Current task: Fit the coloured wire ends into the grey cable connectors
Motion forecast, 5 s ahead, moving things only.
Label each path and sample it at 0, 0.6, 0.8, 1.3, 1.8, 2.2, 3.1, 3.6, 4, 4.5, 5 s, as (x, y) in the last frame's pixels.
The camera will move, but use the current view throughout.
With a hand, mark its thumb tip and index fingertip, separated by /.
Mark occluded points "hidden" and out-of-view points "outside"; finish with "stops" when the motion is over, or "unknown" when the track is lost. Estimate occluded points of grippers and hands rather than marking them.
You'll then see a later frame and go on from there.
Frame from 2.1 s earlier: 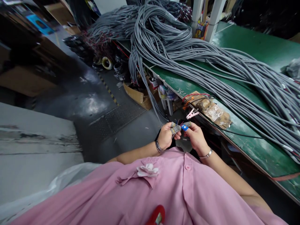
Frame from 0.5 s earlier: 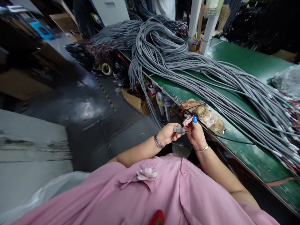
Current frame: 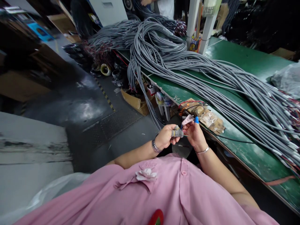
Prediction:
grey cable with coloured wire ends: (178, 132) (177, 131) (178, 130) (179, 130) (176, 131) (177, 129) (179, 139) (177, 138) (176, 138) (174, 134) (176, 130)
left hand: (181, 133)/(179, 135) (181, 130)/(178, 132) (181, 130)/(179, 132) (182, 130)/(181, 131) (179, 131)/(178, 133) (179, 128)/(178, 130) (184, 140)/(181, 141) (182, 138)/(180, 140) (181, 138)/(179, 140) (177, 133)/(176, 135) (179, 130)/(178, 132)
right hand: (197, 118)/(188, 121) (192, 118)/(187, 122) (192, 117)/(188, 121) (192, 118)/(188, 119) (191, 118)/(187, 121) (192, 118)/(187, 120) (181, 134)/(183, 136) (183, 135)/(183, 136) (180, 133)/(180, 135) (180, 131)/(181, 133) (196, 117)/(187, 122)

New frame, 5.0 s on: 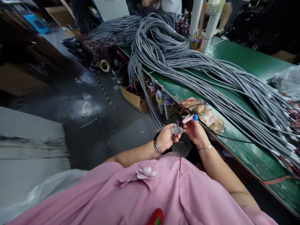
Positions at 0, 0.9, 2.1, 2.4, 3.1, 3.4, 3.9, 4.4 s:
grey cable with coloured wire ends: (177, 129) (178, 131) (178, 129) (176, 129) (177, 129) (175, 133) (177, 138) (178, 136)
left hand: (180, 129)/(178, 130) (181, 130)/(179, 132) (180, 129)/(179, 130) (178, 128)/(178, 129) (179, 128)/(178, 130) (179, 132)/(176, 134) (182, 138)/(180, 140) (183, 136)/(181, 137)
right hand: (197, 116)/(187, 121) (198, 116)/(188, 120) (196, 116)/(189, 120) (194, 117)/(188, 119) (195, 117)/(186, 120) (190, 124)/(183, 128) (180, 133)/(180, 135) (182, 132)/(182, 133)

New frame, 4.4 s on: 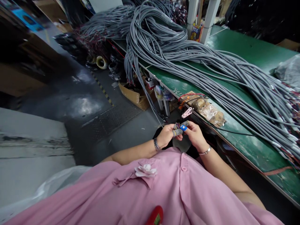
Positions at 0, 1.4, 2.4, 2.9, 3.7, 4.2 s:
grey cable with coloured wire ends: (178, 131) (177, 122) (176, 124) (176, 119) (174, 124) (174, 119)
left hand: (183, 130)/(181, 132) (181, 122)/(180, 122) (179, 124)/(178, 124) (179, 120)/(179, 121) (177, 124)/(176, 126) (177, 119)/(177, 120)
right hand: (182, 127)/(182, 128) (194, 111)/(187, 115) stops

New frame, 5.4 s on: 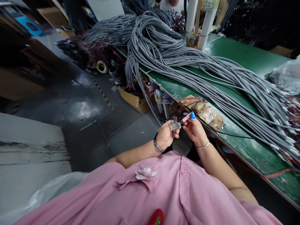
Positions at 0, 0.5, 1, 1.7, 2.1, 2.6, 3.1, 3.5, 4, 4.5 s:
grey cable with coloured wire ends: (175, 126) (177, 126) (175, 127) (177, 125) (177, 125) (177, 126) (176, 131) (177, 133) (177, 133) (175, 130)
left hand: (178, 125)/(177, 126) (179, 126)/(178, 126) (178, 125)/(177, 126) (179, 124)/(178, 125) (180, 124)/(179, 125) (180, 125)/(178, 127) (181, 130)/(179, 132) (182, 133)/(181, 135) (182, 132)/(182, 134) (178, 128)/(178, 131)
right hand: (192, 114)/(188, 117) (194, 115)/(188, 117) (191, 115)/(186, 118) (194, 114)/(188, 119) (192, 113)/(186, 117) (196, 113)/(187, 117) (183, 128)/(182, 128) (182, 130)/(180, 129) (181, 128)/(180, 129) (183, 127)/(184, 129)

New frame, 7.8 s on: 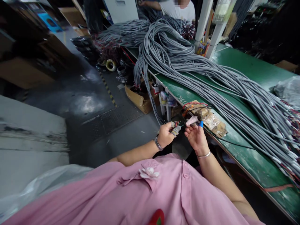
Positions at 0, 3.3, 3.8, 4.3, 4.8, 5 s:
bunch of grey cables with white labels: (236, 121) (236, 121) (236, 121) (238, 120) (243, 123) (244, 125)
right hand: (201, 122)/(192, 124) (209, 165)/(206, 165) unknown

